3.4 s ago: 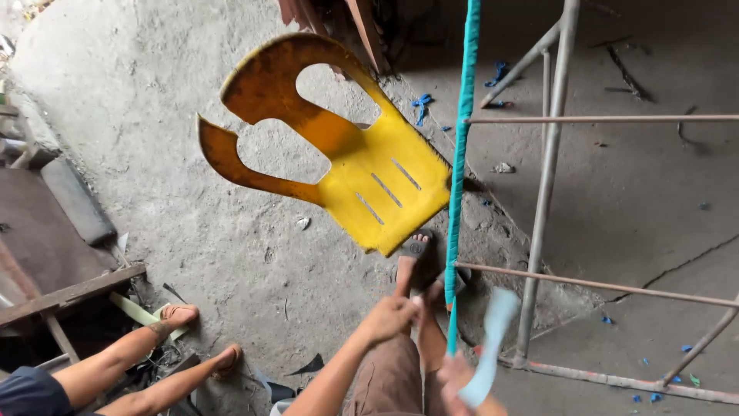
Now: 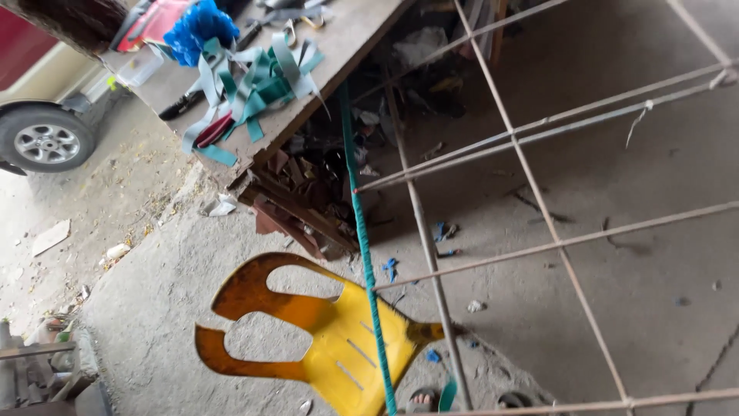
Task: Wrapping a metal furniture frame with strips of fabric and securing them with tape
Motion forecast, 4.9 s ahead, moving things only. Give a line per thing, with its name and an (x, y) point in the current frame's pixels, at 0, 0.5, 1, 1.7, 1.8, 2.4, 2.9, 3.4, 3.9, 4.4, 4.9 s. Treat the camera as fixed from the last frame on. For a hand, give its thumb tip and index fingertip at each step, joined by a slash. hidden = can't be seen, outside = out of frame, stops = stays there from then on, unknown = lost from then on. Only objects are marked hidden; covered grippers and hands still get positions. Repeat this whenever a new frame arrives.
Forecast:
teal fabric strip: (447, 396) hidden hidden (400, 410) outside outside outside outside outside outside outside

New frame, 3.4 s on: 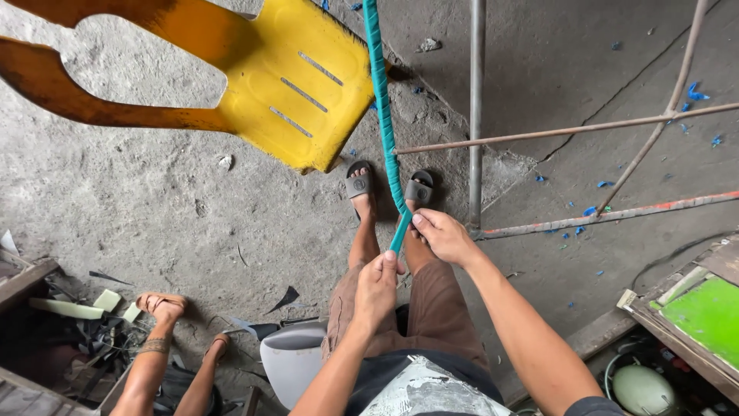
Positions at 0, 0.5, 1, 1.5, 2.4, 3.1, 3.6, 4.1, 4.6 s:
teal fabric strip: (400, 235) (406, 208) (427, 204) (450, 234) (419, 200) (437, 281) (417, 244) (411, 250) (403, 249)
left hand: (390, 252)/(403, 274) (407, 208)/(404, 226) (401, 187)/(384, 169) (441, 239)/(427, 259) (409, 198)/(401, 197) (416, 218)/(414, 228) (408, 257)/(420, 270) (412, 264)/(424, 277) (408, 265)/(419, 278)
right hand: (413, 219)/(407, 230) (411, 225)/(407, 227) (413, 221)/(420, 239) (421, 225)/(418, 218) (410, 214)/(419, 230) (424, 279)/(420, 269) (429, 229)/(421, 227) stops

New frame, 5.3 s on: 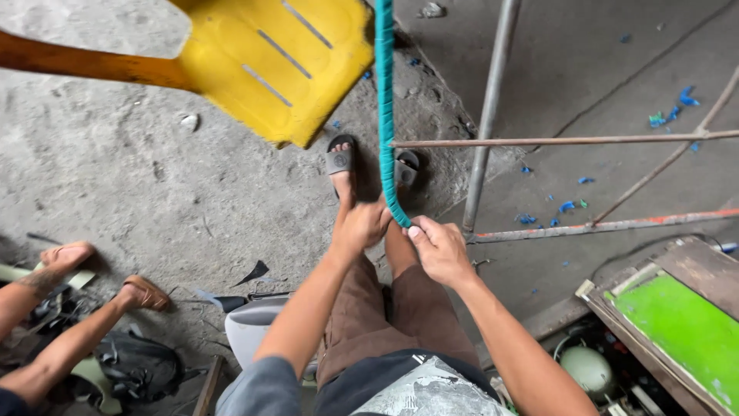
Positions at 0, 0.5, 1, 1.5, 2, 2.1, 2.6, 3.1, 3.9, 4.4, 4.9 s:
teal fabric strip: (401, 218) (408, 210) (412, 228) (412, 215) (454, 202) (437, 246) (398, 255) (434, 213) (423, 252) (426, 214) (430, 225)
left hand: (396, 210)/(390, 218) (392, 202)/(381, 182) (429, 246)/(413, 264) (411, 208)/(399, 215) (384, 194)/(391, 192) (386, 226)/(395, 214) (393, 269)/(404, 288) (441, 209)/(422, 187) (431, 270)/(429, 305) (429, 214)/(406, 211) (425, 236)/(422, 226)
right hand: (411, 231)/(406, 230) (403, 236)/(411, 233) (419, 234)/(416, 237) (410, 237)/(419, 224) (421, 223)/(422, 218) (422, 256)/(425, 243) (427, 237)/(423, 232) (425, 236)/(422, 234) (428, 236)/(420, 228) (426, 219)/(428, 229) (426, 242)/(428, 233)

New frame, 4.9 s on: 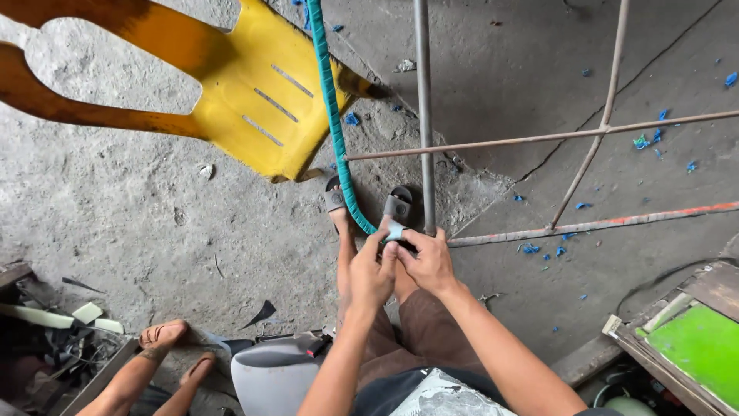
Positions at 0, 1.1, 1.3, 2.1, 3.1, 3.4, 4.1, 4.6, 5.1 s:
teal fabric strip: (394, 231) (389, 250) (390, 249) (394, 266) (402, 231) (405, 229) (399, 251) (406, 228) (406, 244)
left hand: (387, 239)/(386, 232) (387, 258)/(398, 277) (387, 259)/(397, 278) (394, 283)/(405, 304) (384, 243)/(372, 233) (399, 229)/(386, 227) (403, 271)/(417, 285) (410, 227)/(403, 233) (395, 252)/(402, 265)
right hand: (394, 249)/(395, 241) (419, 252)/(428, 257) (421, 252)/(440, 253) (409, 249)/(402, 236) (406, 248)/(409, 244) (406, 247)/(402, 241) (407, 245)/(398, 232) (405, 236)/(415, 242) (412, 254)/(409, 244)

